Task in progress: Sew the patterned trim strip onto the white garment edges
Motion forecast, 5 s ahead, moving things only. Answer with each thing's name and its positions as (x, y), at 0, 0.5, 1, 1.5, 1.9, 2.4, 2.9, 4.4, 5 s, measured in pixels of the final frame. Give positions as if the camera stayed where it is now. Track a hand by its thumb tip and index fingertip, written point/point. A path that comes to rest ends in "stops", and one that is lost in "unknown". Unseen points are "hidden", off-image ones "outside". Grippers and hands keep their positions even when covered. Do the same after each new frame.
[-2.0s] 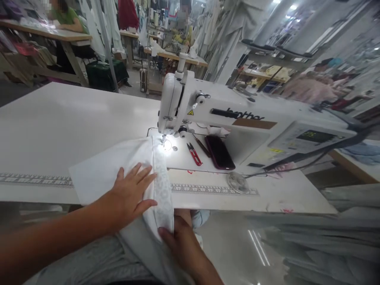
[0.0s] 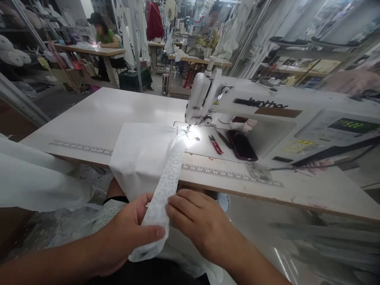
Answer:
white garment with patterned trim: (150, 161) (157, 169) (158, 166) (160, 166) (162, 154) (157, 147) (160, 143) (164, 138) (161, 145)
left hand: (168, 233)/(169, 203) (166, 155)/(169, 145) (184, 142)/(186, 144) (183, 144)/(184, 145) (182, 134)/(183, 135) (190, 171)/(192, 155) (183, 168)/(190, 160) (176, 178)/(172, 179) (157, 183)/(155, 184)
right hand: (172, 216)/(165, 212) (182, 221)/(174, 217) (178, 219)/(171, 217) (193, 215)/(186, 215) (192, 192)/(186, 192) (192, 189)/(186, 191) (194, 185)/(186, 181) (192, 159)/(189, 164) (186, 183)/(172, 175)

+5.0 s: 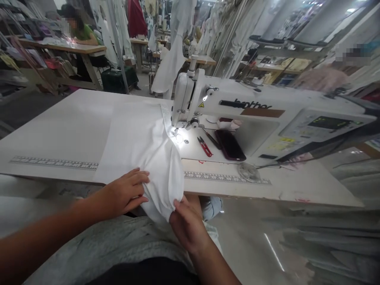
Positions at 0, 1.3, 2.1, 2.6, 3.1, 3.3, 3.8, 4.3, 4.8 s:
white garment with patterned trim: (145, 154) (141, 155) (143, 152) (142, 151) (146, 146) (145, 148) (148, 151) (146, 149) (144, 147)
left hand: (144, 198)/(142, 199) (151, 208)/(155, 209) (161, 200)/(158, 201) (193, 177)/(183, 182) (195, 185)/(197, 183) (199, 197)/(197, 200) (196, 205)/(189, 206) (181, 193)/(183, 189) (156, 166)/(159, 149)
right hand: (174, 199)/(159, 188) (157, 201)/(153, 203) (162, 202)/(155, 195) (185, 189)/(182, 185) (195, 188)/(198, 178) (191, 199)/(200, 186) (194, 213)/(199, 196) (191, 204)/(178, 196) (182, 210)/(173, 207)

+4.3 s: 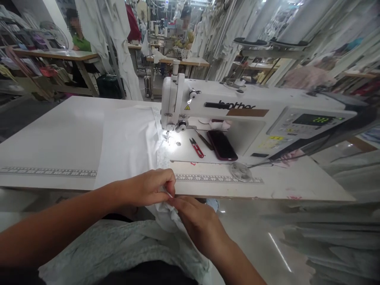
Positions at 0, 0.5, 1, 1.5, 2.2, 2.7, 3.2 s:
white garment with patterned trim: (134, 154) (134, 152) (128, 155) (132, 150) (135, 145) (136, 144) (141, 139)
left hand: (169, 197)/(171, 193) (147, 171)/(150, 153) (168, 168)/(166, 157) (167, 167)/(167, 152) (169, 174)/(168, 177) (165, 169)/(167, 172) (164, 148)/(167, 150)
right hand: (179, 208)/(166, 200) (170, 215)/(163, 211) (174, 216)/(166, 212) (176, 202)/(168, 200) (182, 187)/(169, 178) (175, 174)/(167, 168) (173, 152)/(169, 152)

